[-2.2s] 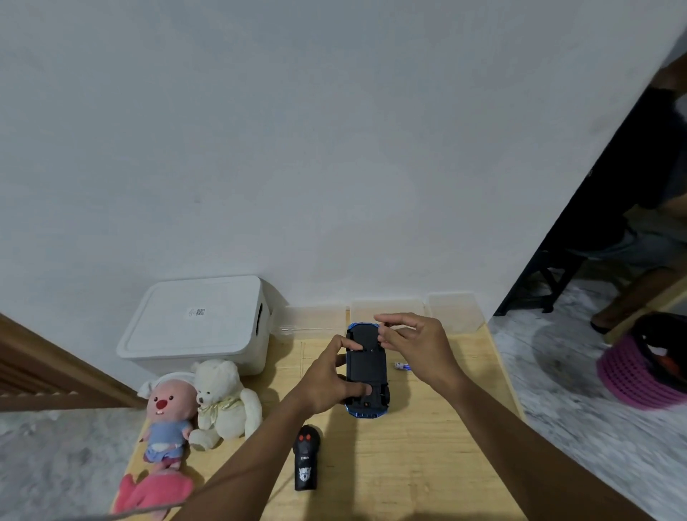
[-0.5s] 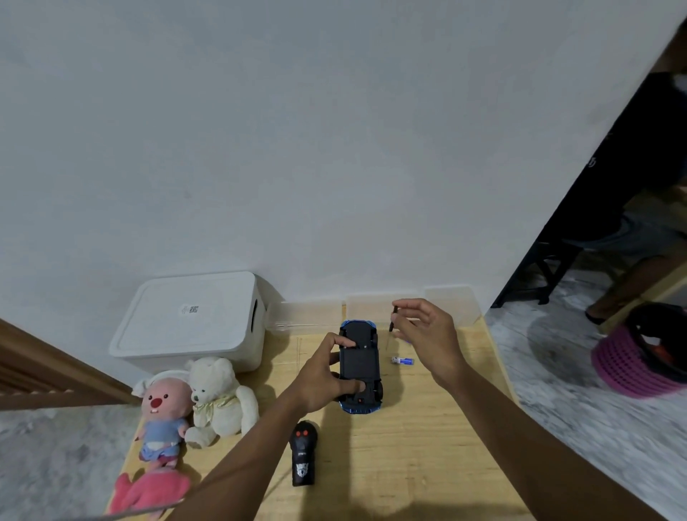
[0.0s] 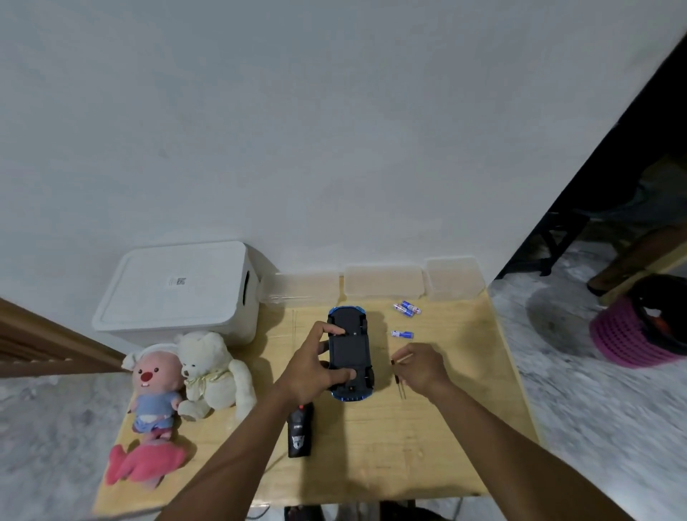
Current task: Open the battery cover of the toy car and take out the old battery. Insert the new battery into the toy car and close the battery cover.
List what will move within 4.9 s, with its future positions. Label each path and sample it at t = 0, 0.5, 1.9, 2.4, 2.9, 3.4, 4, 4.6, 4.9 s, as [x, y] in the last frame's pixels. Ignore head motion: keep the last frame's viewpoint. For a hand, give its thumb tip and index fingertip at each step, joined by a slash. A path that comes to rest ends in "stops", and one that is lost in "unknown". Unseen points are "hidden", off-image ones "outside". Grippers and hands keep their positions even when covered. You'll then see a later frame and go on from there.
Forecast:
blue and black toy car: [350, 353] [356, 351] [363, 352] [363, 354] [367, 358] [376, 348] [370, 345] [374, 344] [368, 345]
small black screwdriver: [398, 380] [400, 386] [403, 393] stops
black battery cover: [350, 350] [350, 350] [385, 336] [437, 379] [428, 387] [428, 387] hidden hidden hidden
left hand: [353, 374]/[341, 337] [360, 373]/[348, 335] [366, 372]/[360, 322] [364, 375]/[358, 325] [370, 379]/[362, 330] [379, 372]/[371, 321] [375, 372]/[364, 318] stops
right hand: [392, 369]/[393, 362] [398, 371]/[396, 364] [396, 328]/[390, 323] [445, 368]/[439, 367] [442, 370]/[441, 367] [386, 341]/[391, 340] [372, 337]/[379, 330] [377, 338]/[383, 330] [379, 340]/[381, 328]

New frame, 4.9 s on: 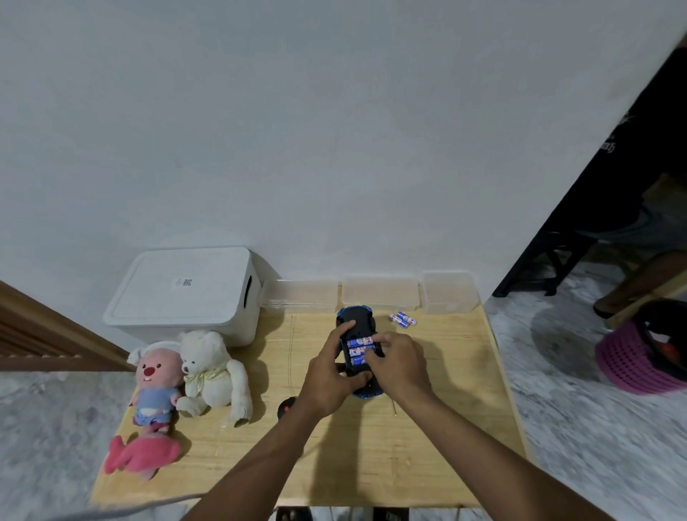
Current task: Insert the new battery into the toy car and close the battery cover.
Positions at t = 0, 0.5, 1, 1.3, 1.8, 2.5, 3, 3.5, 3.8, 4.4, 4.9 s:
blue and white battery: [359, 351] [359, 351] [359, 351] [359, 351] [359, 351] [359, 351] [359, 349] [363, 347] [364, 348] [363, 331] [381, 348]
right hand: [370, 346]/[373, 335] [377, 346]/[376, 338] [365, 339]/[367, 339] [359, 350]/[366, 338] [354, 347]/[355, 339] [351, 347]/[369, 344] [351, 348]/[374, 343] [356, 347]/[377, 339] [353, 347]/[363, 341] [363, 336]/[367, 327] [364, 354]/[373, 354]

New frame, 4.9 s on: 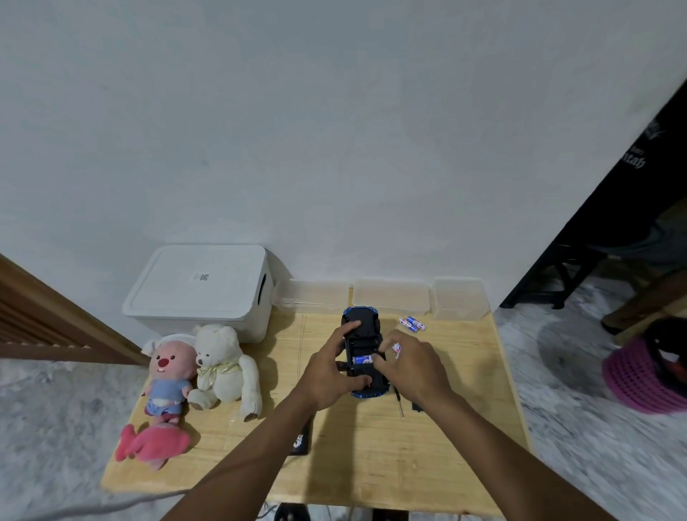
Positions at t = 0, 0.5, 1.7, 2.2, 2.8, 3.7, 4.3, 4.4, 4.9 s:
blue and white battery: [396, 348] [392, 353] [387, 356] [387, 361] [391, 356] [397, 327] [397, 327] [396, 329] [406, 330]
blue and white battery: [363, 360] [363, 360] [364, 363] [365, 366] [365, 365] [365, 326] hidden hidden hidden
right hand: [376, 354]/[385, 355] [375, 354]/[380, 360] [371, 355]/[374, 352] [372, 361]/[372, 356] [372, 362]/[373, 361] [373, 321]/[378, 333] [378, 317]/[375, 334] [377, 322]/[375, 337] [384, 323]/[411, 347]

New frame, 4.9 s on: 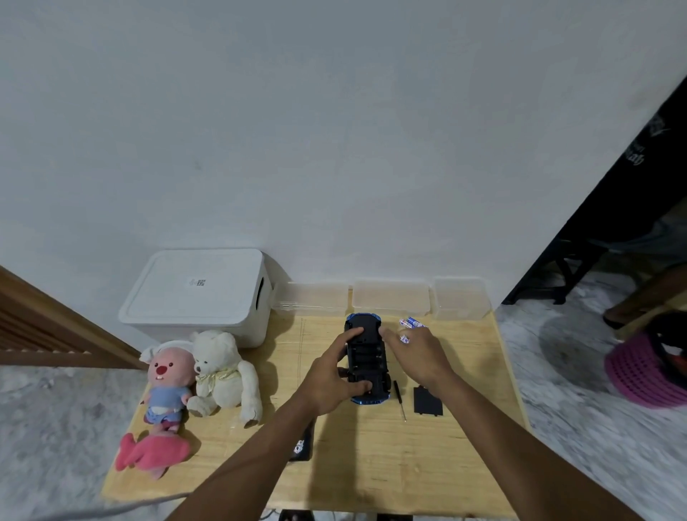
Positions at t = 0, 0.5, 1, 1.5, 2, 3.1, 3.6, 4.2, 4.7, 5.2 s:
blue and black toy car: [367, 358] [366, 363] [367, 376] [365, 368] stops
blue and white battery: [405, 336] [402, 367] [396, 379] [435, 366] [497, 336] [491, 318] stops
left hand: [367, 387]/[363, 331] [367, 390]/[361, 335] [364, 403]/[364, 349] [361, 363]/[353, 331] [452, 328]/[448, 302] [452, 313]/[455, 303] [452, 312]/[456, 301] [453, 313]/[458, 295] stops
right hand: [383, 327]/[411, 350] [379, 364]/[382, 340] [378, 378]/[383, 355] [417, 365]/[422, 360] [480, 336]/[482, 314] [472, 314]/[495, 284] [474, 314]/[490, 285] stops

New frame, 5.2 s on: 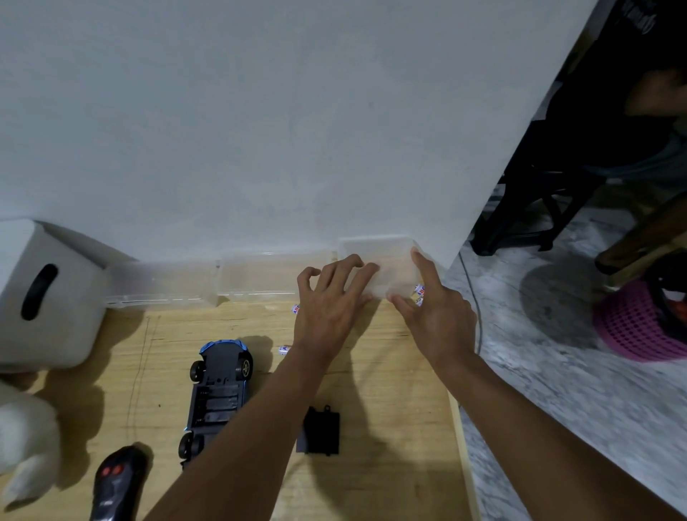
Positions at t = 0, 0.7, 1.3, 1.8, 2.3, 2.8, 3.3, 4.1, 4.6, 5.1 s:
left hand: [368, 287]/[366, 265] [365, 286]/[365, 263] [373, 287]/[352, 251] [367, 287]/[348, 247] [367, 287]/[350, 248] [368, 289]/[350, 250] [370, 289]/[350, 252] [359, 286]/[353, 253] [346, 240]/[337, 241] [348, 272]/[345, 226]
right hand: [393, 290]/[419, 246] [392, 292]/[419, 247] [390, 290]/[422, 238] [392, 288]/[425, 240] [388, 290]/[424, 239] [389, 290]/[425, 237] [389, 287]/[424, 245] [398, 286]/[426, 236] [401, 290]/[422, 264] [403, 288]/[413, 262]

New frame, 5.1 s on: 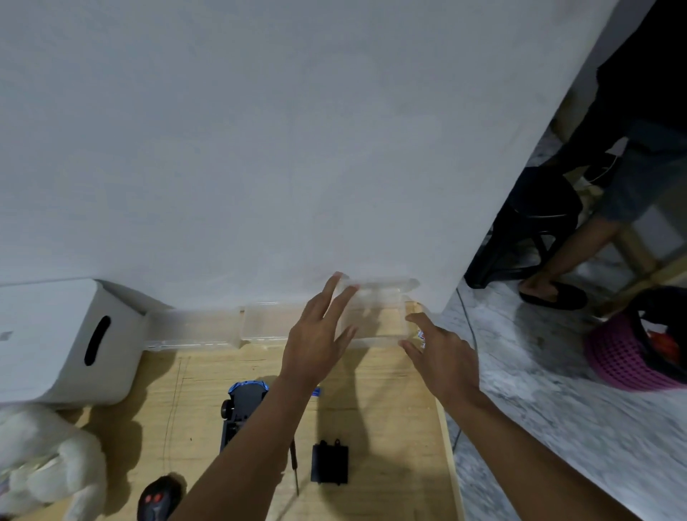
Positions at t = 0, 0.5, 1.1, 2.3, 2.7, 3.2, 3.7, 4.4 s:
blue and white battery: [422, 335] [427, 312] [364, 315] [368, 318] [365, 328] stops
clear plastic box with hinged lid: [377, 315] [376, 312] [373, 301] [375, 303] [371, 315] [373, 321] [374, 321] [378, 316]
left hand: [355, 323]/[352, 285] [353, 336]/[342, 279] [360, 333]/[338, 276] [357, 334]/[336, 276] [357, 330]/[340, 278] [349, 318]/[355, 301] [365, 348]/[364, 324] [364, 352]/[362, 325]
right hand: [402, 337]/[409, 313] [412, 315]/[406, 315] [355, 322]/[360, 324] [376, 323]/[355, 310] [396, 301]/[389, 265] [403, 311]/[390, 300] [386, 348]/[385, 324] [387, 346]/[391, 323]

